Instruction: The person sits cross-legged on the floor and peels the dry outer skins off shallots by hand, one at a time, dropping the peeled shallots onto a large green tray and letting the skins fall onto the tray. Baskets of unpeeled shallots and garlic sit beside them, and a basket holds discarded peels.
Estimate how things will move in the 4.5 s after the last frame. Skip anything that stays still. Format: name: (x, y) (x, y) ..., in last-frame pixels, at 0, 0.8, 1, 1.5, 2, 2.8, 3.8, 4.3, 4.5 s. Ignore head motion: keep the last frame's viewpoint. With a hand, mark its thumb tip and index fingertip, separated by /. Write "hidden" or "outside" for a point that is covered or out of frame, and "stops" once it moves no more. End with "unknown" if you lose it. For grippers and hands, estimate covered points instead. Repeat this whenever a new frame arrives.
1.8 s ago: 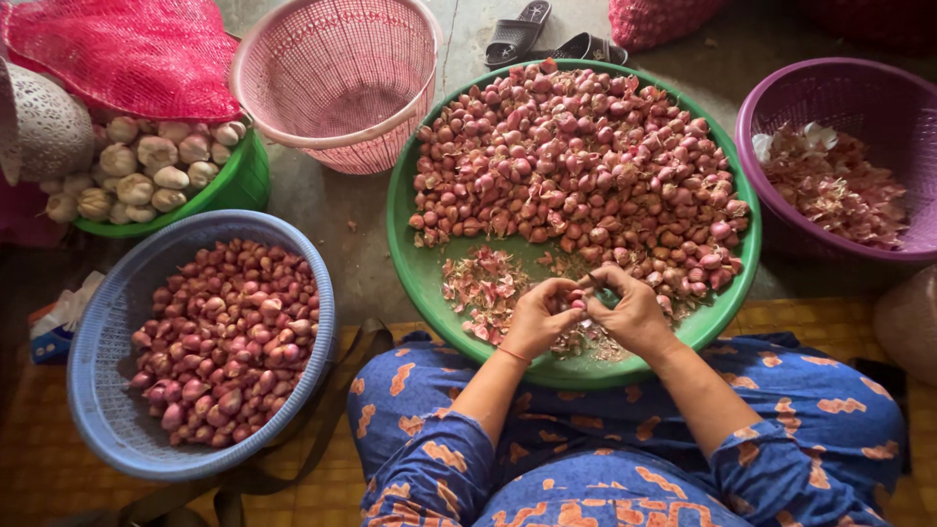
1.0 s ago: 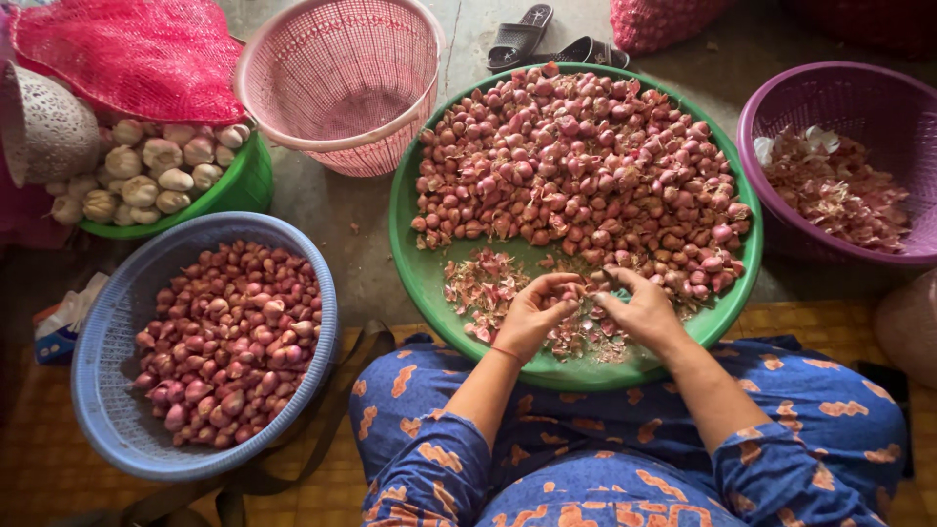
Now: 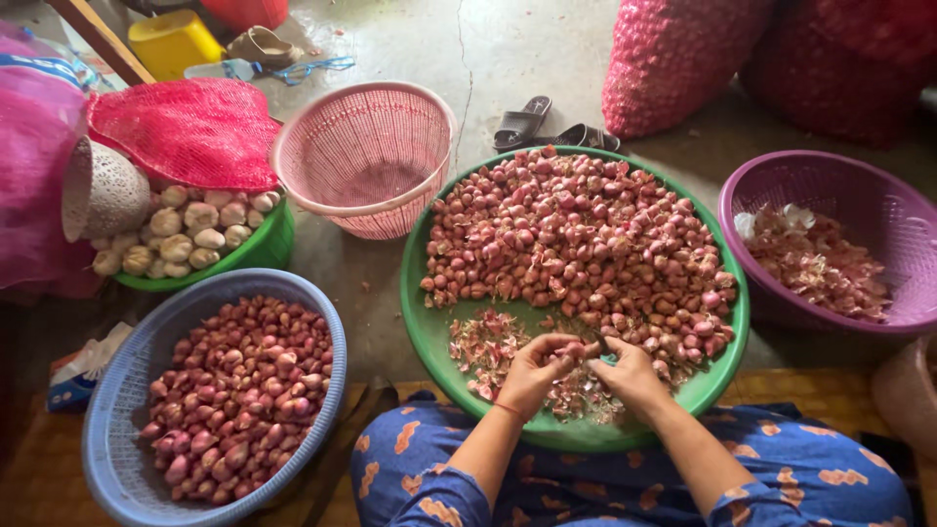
small knife with teal handle: (606, 353) (595, 348) (604, 343) (591, 357) (591, 366) (596, 362) (604, 350) (614, 357) (613, 355)
left hand: (574, 358)/(576, 345) (567, 349)/(575, 342) (568, 350)/(569, 335) (577, 363)/(572, 348) (580, 374)/(568, 345) (570, 356)/(567, 346) (586, 377)/(580, 365) stops
right hand: (584, 357)/(581, 351) (574, 355)/(578, 355) (588, 346)/(583, 338) (593, 358)/(577, 351) (594, 364)/(578, 362) (600, 358)/(589, 349) (591, 366)/(587, 331) (586, 365)/(600, 332) (587, 361)/(595, 330)

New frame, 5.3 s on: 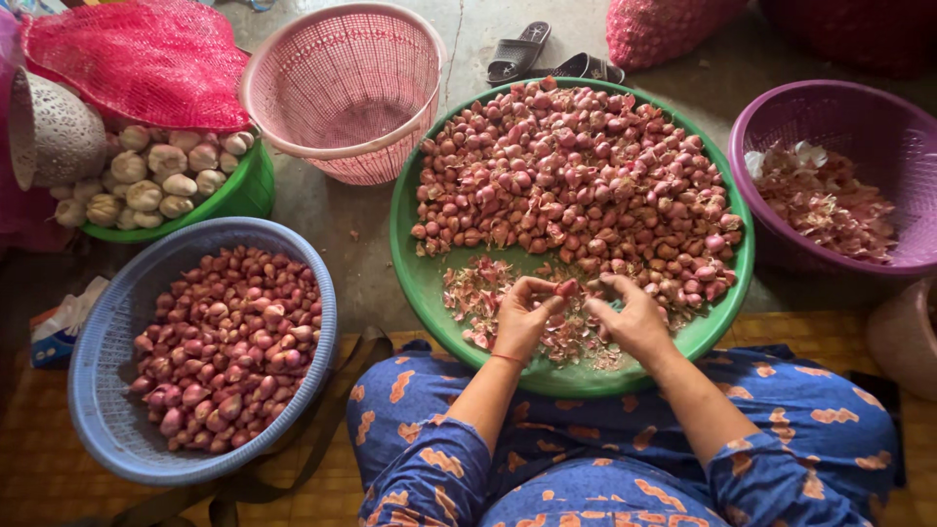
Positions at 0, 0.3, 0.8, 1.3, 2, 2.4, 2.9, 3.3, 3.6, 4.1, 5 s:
small knife with teal handle: (612, 299) (599, 295) (597, 299) (583, 308) (588, 300) (585, 307) (577, 315) (615, 295) (618, 295) (596, 302) (601, 307)
pink shallot: (565, 288) (570, 295) (567, 299) (561, 301) (564, 297) (566, 309) (568, 317) (557, 312) (551, 309) (538, 303) (547, 308)
pink shallot: hidden hidden hidden hidden hidden hidden hidden (608, 284) (583, 289) (567, 295) (575, 305)
left hand: (563, 298)/(555, 292) (569, 307)/(562, 299) (561, 301)/(561, 292) (553, 290)/(551, 288) (569, 306)/(567, 295) (575, 320)/(565, 317) (580, 326)/(573, 320) (549, 287)/(546, 302) (565, 296)/(568, 290) (568, 303)/(565, 294) (581, 314)/(574, 302)
right hand: (589, 305)/(591, 290) (576, 300)/(576, 299) (577, 302)/(578, 300) (576, 312)/(566, 298) (583, 307)/(573, 281) (582, 312)/(579, 299) (583, 306)/(589, 299) (616, 296)/(614, 281) (595, 291)/(597, 282) (596, 289)/(582, 281) (600, 294)/(589, 292)

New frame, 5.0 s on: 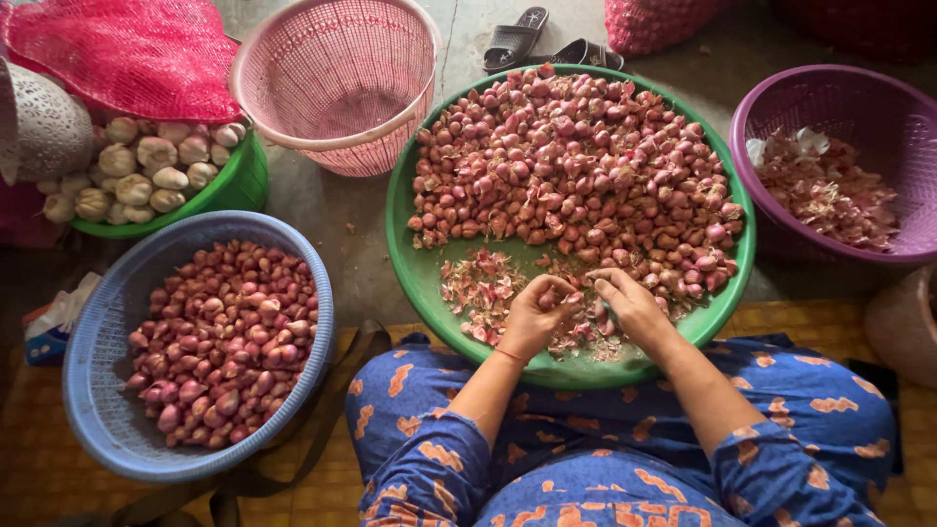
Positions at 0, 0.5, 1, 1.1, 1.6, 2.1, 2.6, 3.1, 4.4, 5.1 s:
small knife with teal handle: (600, 297) (602, 300) (597, 303) (594, 301) (601, 290) (581, 265) (612, 286) (602, 298) (583, 301) (581, 303)
left hand: (580, 305)/(573, 293) (569, 300)/(564, 284) (567, 301)/(559, 284) (567, 299)/(560, 283) (549, 282)/(563, 278) (415, 268)/(410, 254) (533, 274)/(527, 262) (564, 299)/(563, 295) (561, 297)/(559, 289) (561, 302)/(556, 300)
right hand: (599, 284)/(588, 283) (603, 285)/(588, 273) (595, 291)/(581, 280) (594, 300)/(581, 282) (590, 298)/(587, 277) (562, 278)/(554, 264) (600, 291)/(603, 282) (595, 308)/(597, 293) (586, 298)/(572, 285) (577, 308)/(572, 300)

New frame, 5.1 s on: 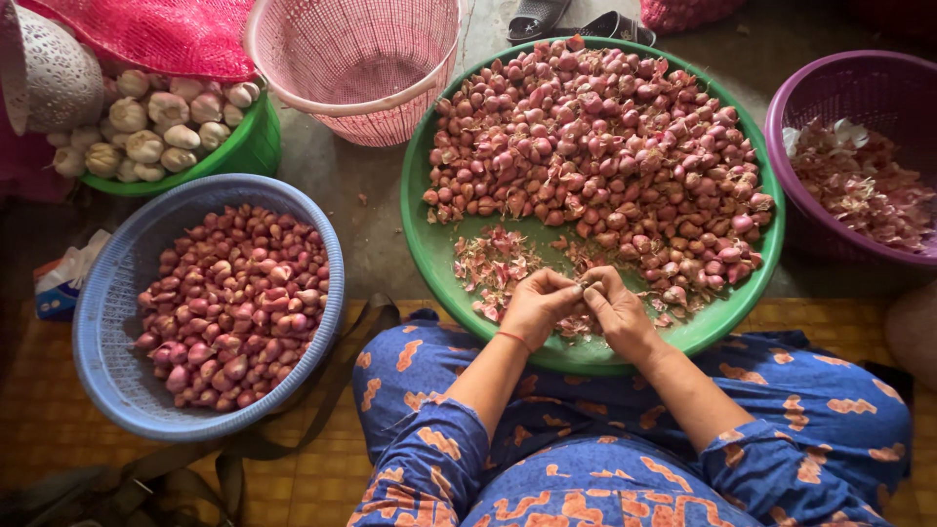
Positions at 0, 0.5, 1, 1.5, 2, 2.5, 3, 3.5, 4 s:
small knife with teal handle: (593, 287) (623, 272) (627, 241) (600, 272) (597, 287) (606, 285) (607, 282) (594, 280) (592, 286)
small pink shallot: (580, 288) (557, 288) hidden hidden hidden hidden hidden hidden hidden
pink shallot: hidden hidden (604, 236) (575, 272) (573, 279) (579, 282) (583, 282) (570, 279) (574, 283)
left hand: (571, 285)/(567, 283) (554, 276)/(556, 273) (563, 274)/(569, 266) (564, 273)/(564, 265) (577, 284)/(568, 277) (572, 284)/(572, 279) (578, 280)/(584, 284) (563, 275)/(563, 271) (574, 284)/(577, 282)
right hand: (588, 292)/(584, 284) (601, 262)/(604, 249) (599, 239)/(604, 227) (599, 277)/(587, 255) (590, 293)/(585, 272) (586, 291)/(583, 267) (586, 286)/(581, 273) (599, 285)/(583, 262) (592, 293)/(579, 278)

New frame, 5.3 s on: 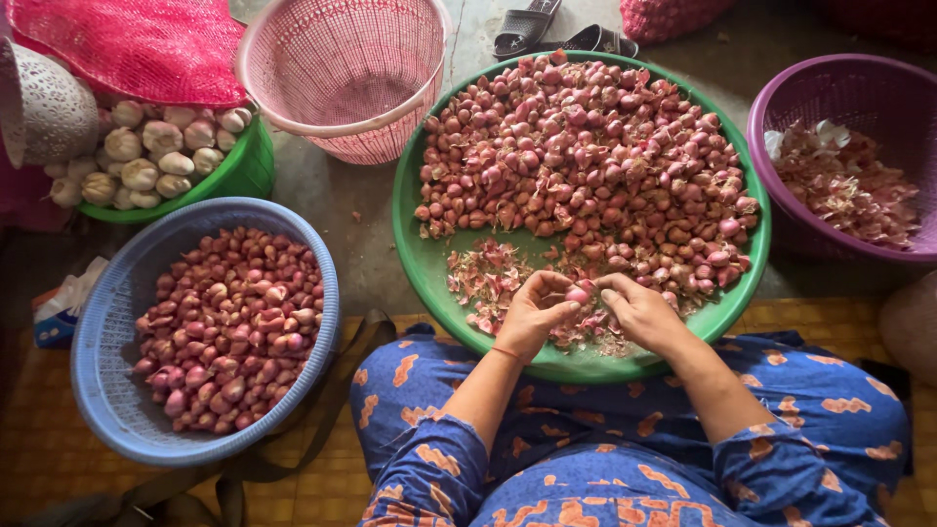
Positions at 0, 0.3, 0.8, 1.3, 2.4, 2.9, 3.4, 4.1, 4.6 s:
small knife with teal handle: (597, 294) (598, 296) (605, 243) (605, 244) (589, 279) (600, 274) (608, 274) (585, 296) (582, 295)
pink shallot: hidden hidden hidden (591, 252) (568, 277) (569, 281) (582, 284) (568, 290) (571, 291)
left hand: (575, 304)/(567, 284) (569, 300)/(562, 284) (552, 285)/(556, 278) (553, 281)/(558, 271) (563, 281)/(561, 275) (570, 292)/(570, 274) (574, 297)/(584, 290) (565, 291)/(569, 287) (571, 300)/(573, 297)
right hand: (604, 293)/(593, 283) (609, 293)/(598, 284) (592, 250)/(598, 240) (582, 249)/(590, 242) (569, 277)/(572, 272) (576, 279)/(574, 275) (585, 279)/(584, 281) (584, 306)/(574, 282) (580, 301)/(579, 300)

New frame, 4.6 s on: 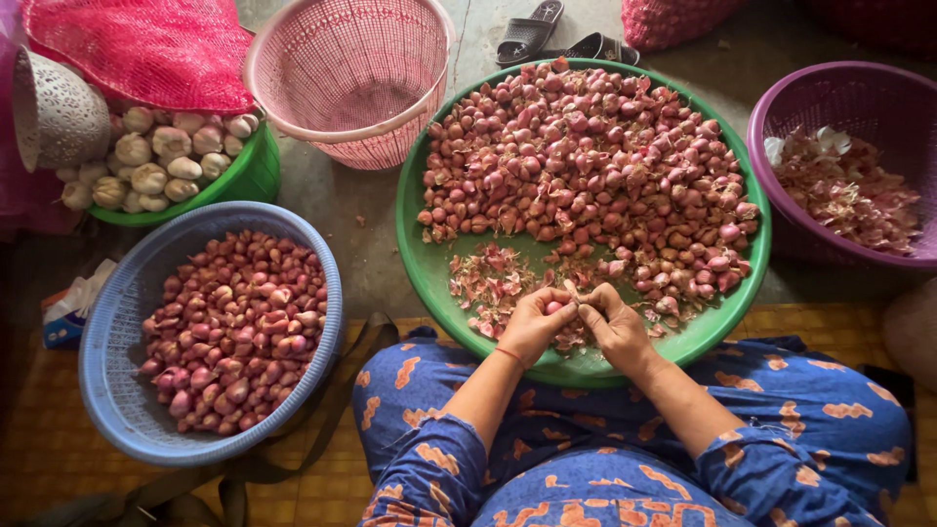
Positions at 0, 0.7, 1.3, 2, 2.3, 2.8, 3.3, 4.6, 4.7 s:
small knife with teal handle: (584, 300) (589, 304) (610, 304) (578, 248) (596, 268) (584, 293) (586, 295) (610, 271) (614, 272)
pink shallot: hidden hidden hidden hidden (571, 279) (568, 290) (576, 298) hidden hidden
left hand: (573, 305)/(575, 302) (569, 297)/(578, 291) (576, 305)/(581, 292) (554, 285)/(548, 300) (568, 295)/(562, 282) (567, 296)/(562, 286) (579, 306)/(570, 300) (394, 239)/(345, 221) (457, 238)/(436, 214)
right hand: (581, 306)/(580, 305) (588, 313)/(578, 292) (605, 294)/(594, 284) (584, 256)/(580, 238) (576, 274)/(574, 271) (585, 299)/(576, 278) (585, 298)/(576, 293) (591, 280)/(590, 257) (597, 279)/(598, 254)

